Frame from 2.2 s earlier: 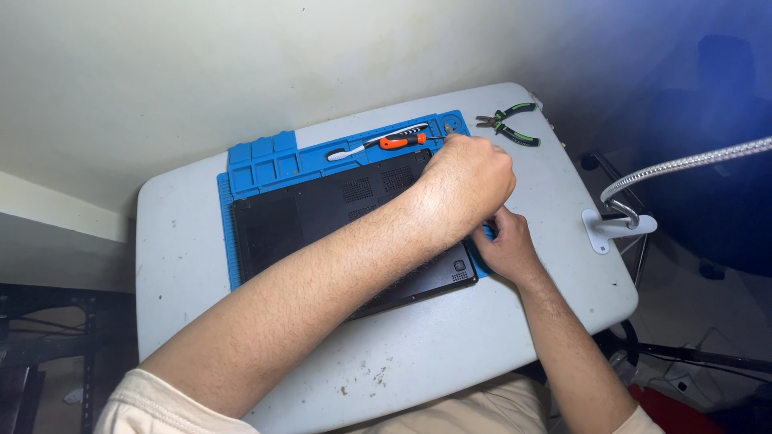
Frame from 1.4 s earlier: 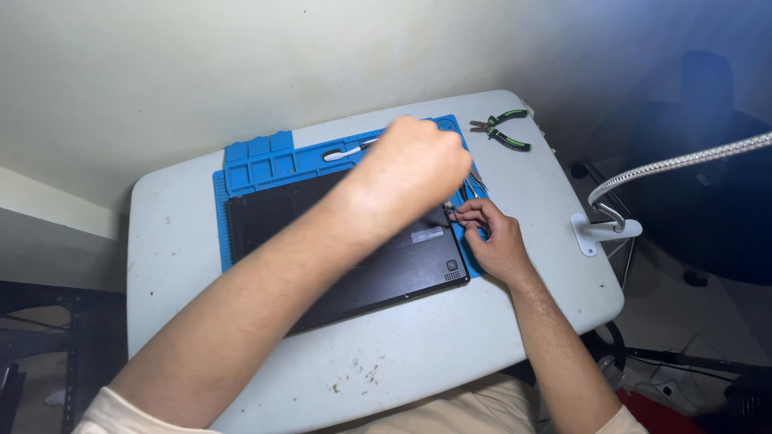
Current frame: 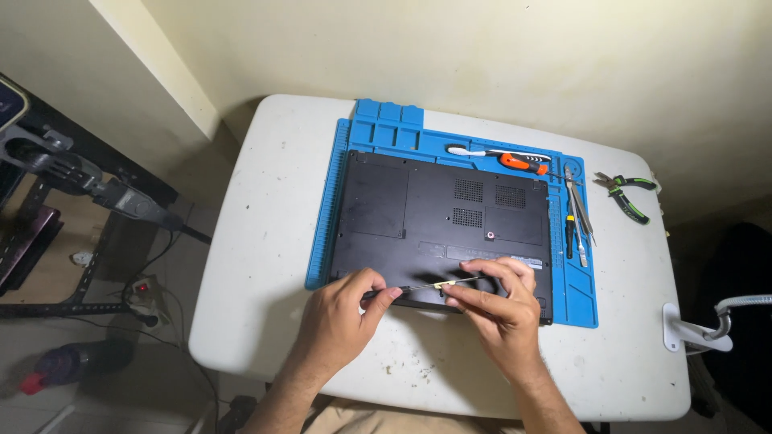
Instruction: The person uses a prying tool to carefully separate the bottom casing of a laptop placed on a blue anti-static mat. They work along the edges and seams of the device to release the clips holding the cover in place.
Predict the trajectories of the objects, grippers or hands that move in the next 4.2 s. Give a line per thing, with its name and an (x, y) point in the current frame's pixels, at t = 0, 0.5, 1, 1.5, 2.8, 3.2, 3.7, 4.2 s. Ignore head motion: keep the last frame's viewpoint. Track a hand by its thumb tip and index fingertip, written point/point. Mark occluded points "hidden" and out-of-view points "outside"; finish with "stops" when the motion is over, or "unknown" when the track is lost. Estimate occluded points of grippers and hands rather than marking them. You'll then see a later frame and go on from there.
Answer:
thin black screwdriver with yellow tape: (434, 286) (433, 289) (432, 292) (428, 289) (318, 134) (333, 129) (472, 130) (509, 151)
left hand: (395, 293)/(377, 297) (398, 292)/(380, 302) (406, 297)/(387, 303) (404, 295)/(384, 301) (294, 137)/(294, 123) (311, 119)/(311, 121) (450, 107)/(450, 116) (494, 114)/(497, 137)
right hand: (449, 298)/(448, 286) (450, 300)/(453, 277) (442, 295)/(450, 292) (448, 296)/(448, 282) (546, 266)/(555, 247) stops

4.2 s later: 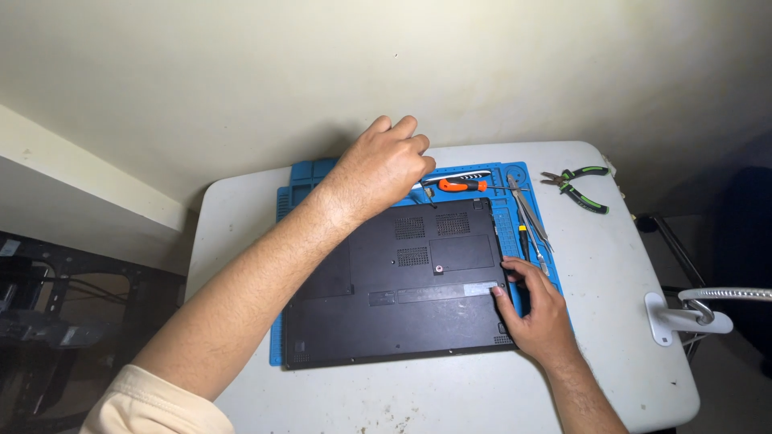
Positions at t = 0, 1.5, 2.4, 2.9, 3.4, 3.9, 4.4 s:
thin black screwdriver with yellow tape: (425, 188) hidden (318, 287) (318, 288) (321, 287) (322, 293) (327, 288)
left hand: (400, 158)/(408, 178) (502, 156)/(497, 161) (256, 258)/(274, 295) (265, 255)/(281, 294) (272, 254)/(285, 294) (285, 257)/(286, 297) (283, 254)/(292, 293)

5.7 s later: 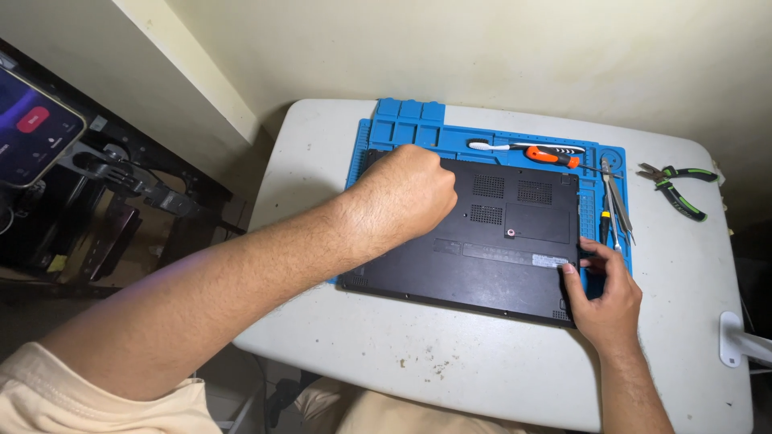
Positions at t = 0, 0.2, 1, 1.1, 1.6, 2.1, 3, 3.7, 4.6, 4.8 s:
left hand: (398, 187)/(405, 219) (410, 185)/(425, 211) (407, 187)/(422, 212) (401, 188)/(414, 220) (405, 186)/(422, 217) (398, 191)/(415, 223) (379, 188)/(395, 220) (343, 231)/(347, 234) stops
right hand: (569, 267)/(586, 247) (569, 267)/(585, 247) (569, 267)/(585, 247) (569, 267)/(585, 245) (571, 267)/(587, 245) (570, 267)/(586, 247) (572, 267)/(586, 248) (417, 234)/(417, 227) (409, 230)/(423, 225) (414, 220)/(425, 218)

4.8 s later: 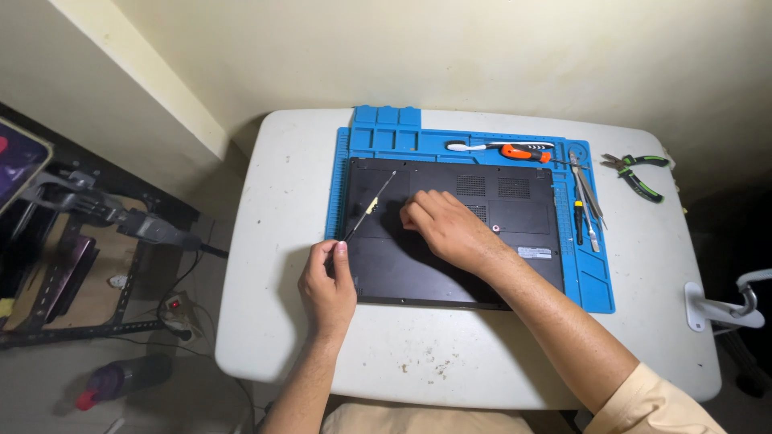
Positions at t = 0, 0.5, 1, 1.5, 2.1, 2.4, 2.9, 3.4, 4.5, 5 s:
thin black screwdriver with yellow tape: (368, 211) (371, 210) (373, 211) (375, 211) (376, 213) (375, 213) (377, 213) (350, 235) (369, 233) (373, 231)
flat metal prying tool: (589, 224) (589, 224) (588, 199) (588, 175) (472, 224) (462, 224) (458, 226) (470, 227) stops
left hand: (339, 244)/(339, 246) (340, 245)/(341, 246) (343, 244)/(342, 245) (345, 245)/(344, 247) (345, 242)/(346, 244) (345, 242)/(346, 244) (346, 242)/(347, 244) (315, 242)/(315, 242) (340, 238)/(337, 232) (347, 227)/(334, 223)
right hand: (405, 225)/(414, 222) (584, 173)/(595, 178) (576, 185)/(587, 190) (618, 194)/(616, 194) (468, 235)/(454, 229) (444, 234)/(447, 234) (442, 234)/(439, 235) stops

